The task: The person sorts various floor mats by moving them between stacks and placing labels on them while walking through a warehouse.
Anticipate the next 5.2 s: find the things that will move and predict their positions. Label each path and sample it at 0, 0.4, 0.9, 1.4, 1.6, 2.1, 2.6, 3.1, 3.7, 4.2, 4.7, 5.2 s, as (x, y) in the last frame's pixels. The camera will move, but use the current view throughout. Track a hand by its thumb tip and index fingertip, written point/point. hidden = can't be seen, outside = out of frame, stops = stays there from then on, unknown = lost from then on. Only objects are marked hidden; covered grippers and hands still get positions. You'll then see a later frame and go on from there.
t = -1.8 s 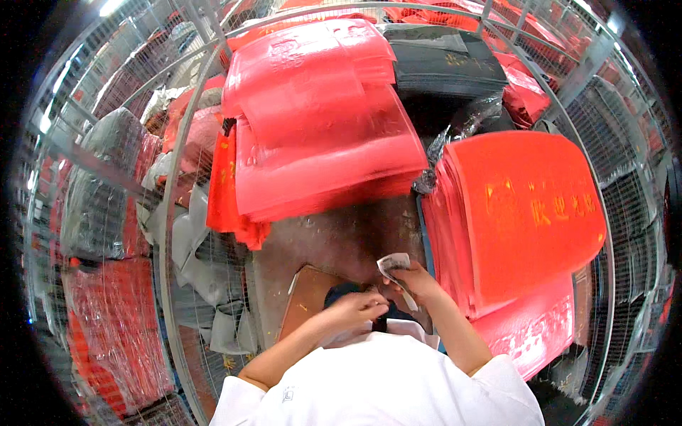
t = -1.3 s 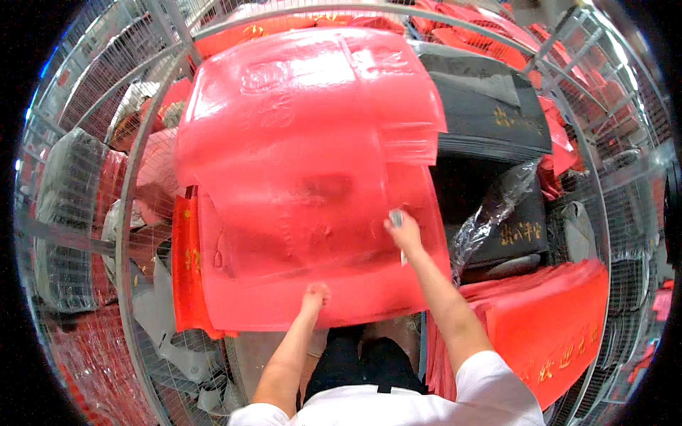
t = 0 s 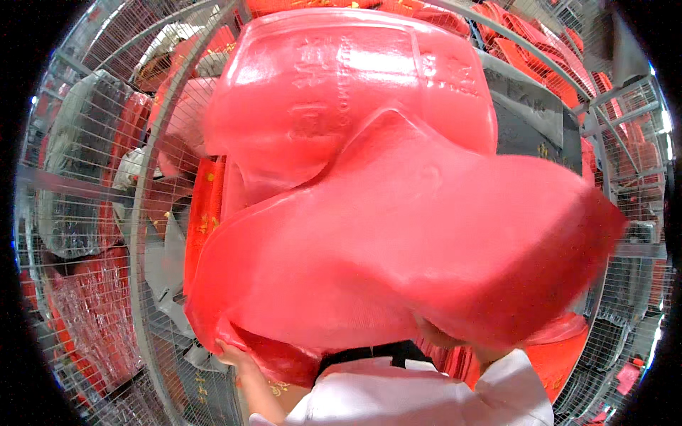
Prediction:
white shipping label: hidden hidden (447, 84) (409, 71) (420, 75) (464, 94) (555, 155) hidden hidden (445, 295) (439, 305) (441, 352)
bunch of red floor mats: (394, 240) (366, 156) (313, 124) (320, 150) (315, 155) (327, 188) (194, 215) (364, 312) (383, 235) (387, 243) (395, 253) (393, 257)
left hand: (219, 335)/(217, 336) (279, 275)/(280, 273) (295, 262)/(299, 263) (305, 256)/(305, 262) (313, 257)/(317, 257) (236, 290)/(240, 278) unknown
right hand: (437, 266)/(442, 250) (477, 24)/(472, 15) (427, 52)/(430, 45) (392, 76)/(414, 75) (391, 73)/(413, 78) (429, 83)/(431, 83) (597, 99)/(575, 107) (589, 355)/(585, 334) (431, 295)/(440, 298) (436, 294)/(444, 294) (434, 304)/(442, 304) (442, 303)/(448, 298)

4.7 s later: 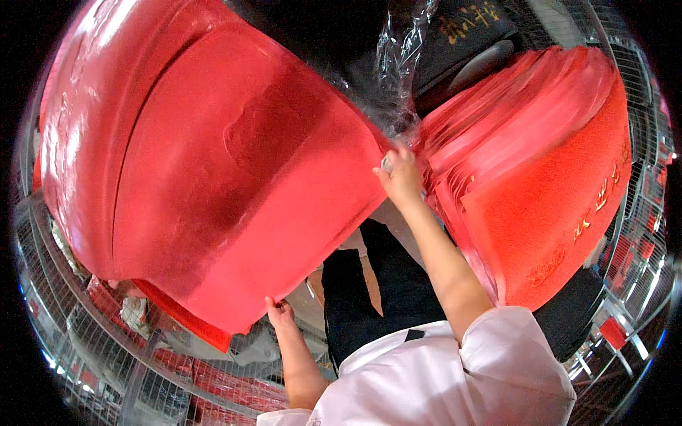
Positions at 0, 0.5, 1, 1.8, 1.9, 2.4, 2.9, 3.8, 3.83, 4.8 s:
white shipping label: (387, 163) (413, 269) outside outside outside outside outside (501, 408) (500, 408) (481, 415)
bunch of red floor mats: (256, 176) (255, 180) (290, 338) (396, 411) (407, 413) (447, 414) (472, 417) (500, 400) (499, 391) (501, 397)
left hand: (264, 297)/(268, 294) (269, 283)/(275, 277) (293, 348)/(291, 350) (440, 386)/(441, 385) (449, 387)/(450, 388) (473, 394)/(473, 394) (495, 406)/(494, 406) (520, 390)/(520, 387) stops
right hand: (379, 167)/(390, 158) (377, 167)/(385, 150) outside outside outside outside outside (503, 407)/(502, 406) (499, 408)/(499, 407) (485, 413)/(482, 414)

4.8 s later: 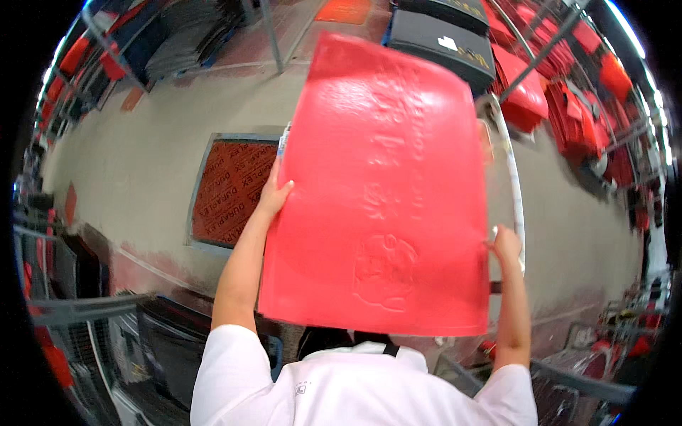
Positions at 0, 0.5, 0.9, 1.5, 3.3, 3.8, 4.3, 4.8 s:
white shipping label: (494, 232) (304, 186) (307, 161) (270, 143) hidden hidden hidden hidden
bunch of red floor mats: (382, 192) (373, 107) stops
white shipping label: hidden hidden hidden hidden (447, 37) (447, 37) (439, 34) (451, 21)
left hand: (285, 186)/(277, 162) (299, 196)/(300, 202) (303, 203)/(302, 203) (299, 203)/(299, 191) (501, 91)/(501, 85) (454, 63)/(455, 60) (439, 48)/(440, 45) (455, 31)/(457, 34)
right hand: (479, 228)/(488, 220) (313, 165)/(310, 161) (314, 142)/(302, 141) (302, 128)/(293, 124) (532, 171)/(532, 174) (470, 64)/(470, 65) (445, 44)/(445, 43) (458, 30)/(455, 29)

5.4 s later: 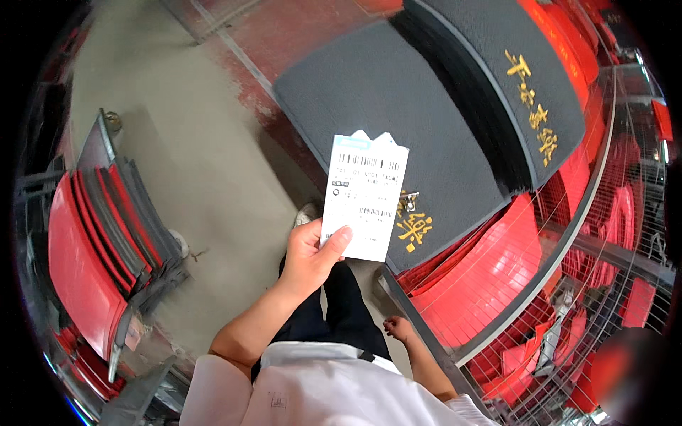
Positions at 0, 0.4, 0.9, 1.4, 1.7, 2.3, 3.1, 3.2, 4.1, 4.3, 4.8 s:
white shipping label: (364, 198) (146, 321) hidden hidden hidden (101, 13) hidden (82, 37) hidden hidden hidden
left hand: (347, 231)/(355, 230) (209, 300)/(228, 291) (98, 311)/(98, 285) (83, 355)/(99, 341) (70, 329)/(80, 318) (110, 32)/(118, 38) (89, 29)/(88, 35) (87, 42)/(89, 45) unknown
right hand: (384, 323)/(385, 324) (408, 242)/(408, 241) (322, 158)/(326, 161) (73, 180)/(65, 175) (83, 144)/(69, 150) (263, 19)/(271, 20) outside outside unknown

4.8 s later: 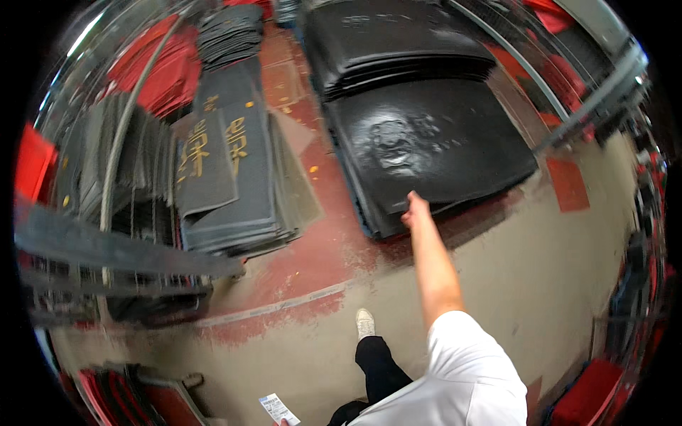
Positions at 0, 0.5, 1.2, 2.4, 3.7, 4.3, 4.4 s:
white shipping label: (279, 410) outside hidden hidden hidden outside outside
black-backed floor mat: (428, 141) hidden hidden hidden hidden hidden (108, 425)
left hand: (284, 420)/(284, 425) outside unknown
right hand: (409, 189)/(406, 196) outside unknown

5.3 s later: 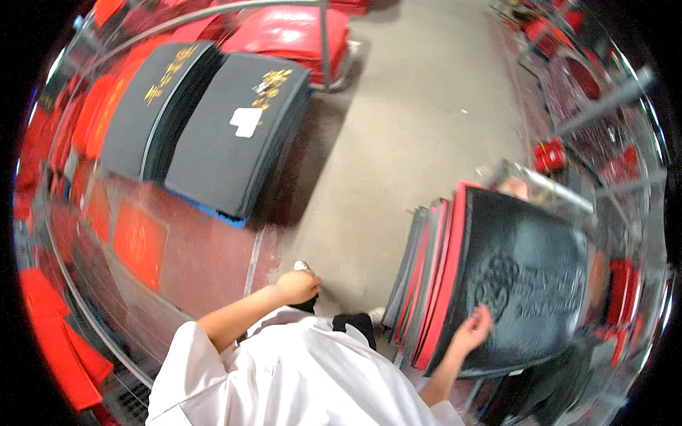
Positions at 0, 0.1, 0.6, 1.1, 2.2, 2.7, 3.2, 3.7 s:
white shipping label: (246, 119) (246, 119) (246, 119) (243, 114) (210, 64) (328, 79) (421, 47) (466, 40)
left hand: (318, 291)/(318, 285) (298, 273)/(298, 268) (264, 160)/(260, 156) (257, 135)/(250, 125) (213, 86)/(221, 86) (319, 91)/(316, 100) (328, 95)/(321, 96) (461, 44)/(457, 44)
right hand: (475, 314)/(481, 307) (418, 273)/(419, 265) (285, 140)/(285, 139) (259, 111)/(261, 111) (390, 195)/(393, 199) (389, 162)/(390, 166) (447, 119)/(446, 122) (443, 162)/(440, 164)

